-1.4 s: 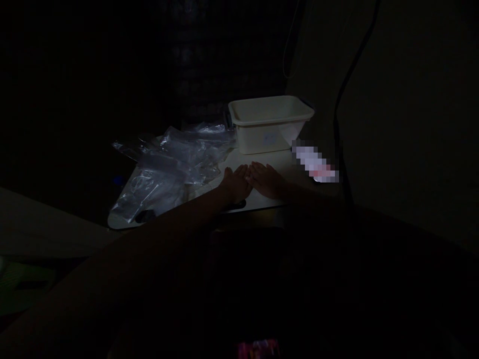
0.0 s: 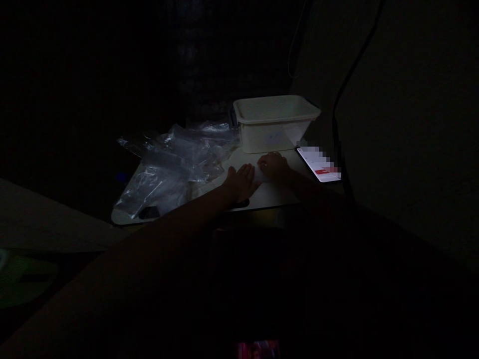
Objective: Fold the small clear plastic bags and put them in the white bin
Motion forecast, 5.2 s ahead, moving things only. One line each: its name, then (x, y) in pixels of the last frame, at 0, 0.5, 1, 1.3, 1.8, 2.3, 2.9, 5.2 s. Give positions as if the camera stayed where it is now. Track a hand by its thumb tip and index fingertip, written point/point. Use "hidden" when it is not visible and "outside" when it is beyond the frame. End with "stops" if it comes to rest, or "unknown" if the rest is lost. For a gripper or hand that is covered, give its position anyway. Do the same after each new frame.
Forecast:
small folded clear plastic bag: (257, 177) (258, 177) (256, 173) (257, 166) (255, 159) (257, 159) (259, 157) hidden
right hand: (260, 163)/(260, 165) (259, 166)/(260, 166) (261, 161)/(258, 164) (259, 153)/(258, 156) (262, 159)/(262, 159) stops

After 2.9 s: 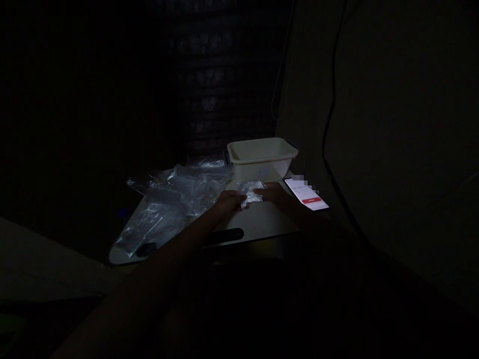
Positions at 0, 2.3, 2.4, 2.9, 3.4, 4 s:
small folded clear plastic bag: (251, 192) hidden (251, 180) (249, 175) (251, 171) hidden
left hand: (246, 196)/(244, 200) (239, 185)/(233, 184) (239, 184)/(233, 183) (239, 185)/(234, 184) (235, 172)/(234, 173) (228, 157)/(230, 164)

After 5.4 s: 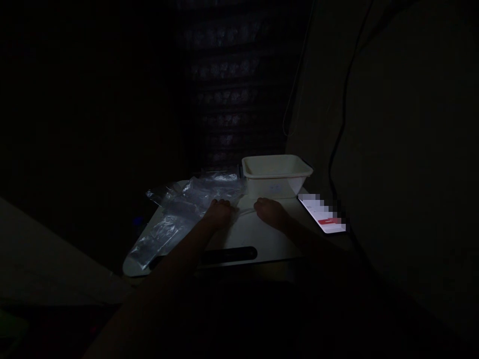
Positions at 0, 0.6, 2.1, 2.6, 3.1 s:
clear plastic zip bag: (241, 211) (266, 222) (269, 214) (272, 222) (264, 223)
left hand: (232, 216)/(232, 216) (251, 216)/(250, 207) (287, 243)/(285, 240) (276, 241)/(268, 223) (274, 241)/(260, 224)
right hand: (258, 211)/(257, 212) (293, 203)/(290, 205) (300, 206)/(294, 205) unknown

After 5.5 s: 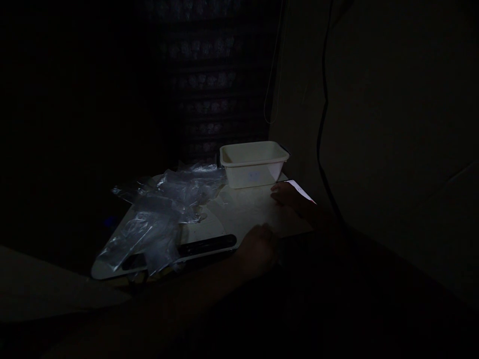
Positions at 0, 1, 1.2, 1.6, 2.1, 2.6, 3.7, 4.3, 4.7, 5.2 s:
clear plastic zip bag: (256, 217) (252, 224) (253, 225) (253, 225) (252, 224) (252, 224) (251, 224) (251, 225) (252, 225) (242, 223)
left hand: (278, 252)/(274, 247) (254, 222)/(255, 215) (254, 224)/(254, 214) (253, 222)/(251, 212) (254, 220)/(253, 210) (255, 218)/(256, 210) (252, 220)/(255, 211) (254, 219)/(255, 211) (254, 219)/(255, 211) (220, 206)/(219, 211)

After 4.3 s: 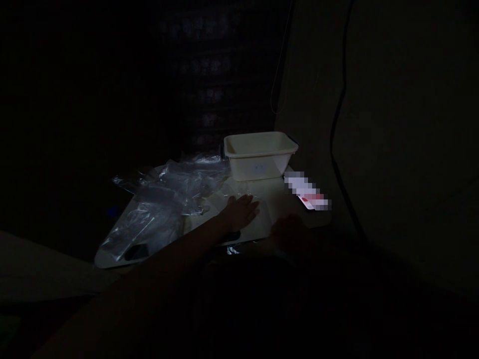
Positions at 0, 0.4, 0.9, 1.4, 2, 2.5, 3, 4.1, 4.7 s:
clear plastic zip bag: (255, 218) (256, 218) (245, 216) (244, 216) (242, 216) (242, 215) (242, 216) (243, 215) (248, 216)
left hand: (258, 213)/(259, 205) (258, 212)/(259, 204) (224, 198)/(222, 203) (220, 200)/(214, 200) (219, 195)/(217, 184) (224, 202)/(218, 181) (225, 196)/(221, 175) (225, 224)/(232, 199) (235, 234)/(244, 215)
right hand: (273, 238)/(273, 240) (270, 245)/(270, 241) (256, 197)/(252, 186) (255, 199)/(249, 189) (252, 204)/(245, 194) (250, 204)/(243, 194) (252, 202)/(243, 193) (264, 202)/(249, 196) (273, 212)/(261, 203)

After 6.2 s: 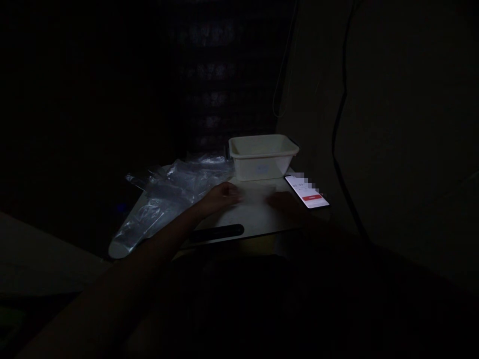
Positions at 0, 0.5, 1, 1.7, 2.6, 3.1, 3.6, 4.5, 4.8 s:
left hand: (242, 201)/(237, 195) (233, 207)/(232, 210) (229, 209)/(231, 210) (230, 208)/(231, 210) (249, 204)/(246, 193) (249, 204)/(243, 193) (250, 204)/(241, 192) unknown
right hand: (266, 201)/(263, 205) (268, 199)/(265, 204) (270, 203)/(266, 195) (272, 204)/(268, 197) (255, 197)/(245, 191) (251, 203)/(247, 194) (260, 199)/(258, 191) (257, 201)/(254, 191) (259, 199)/(258, 189)

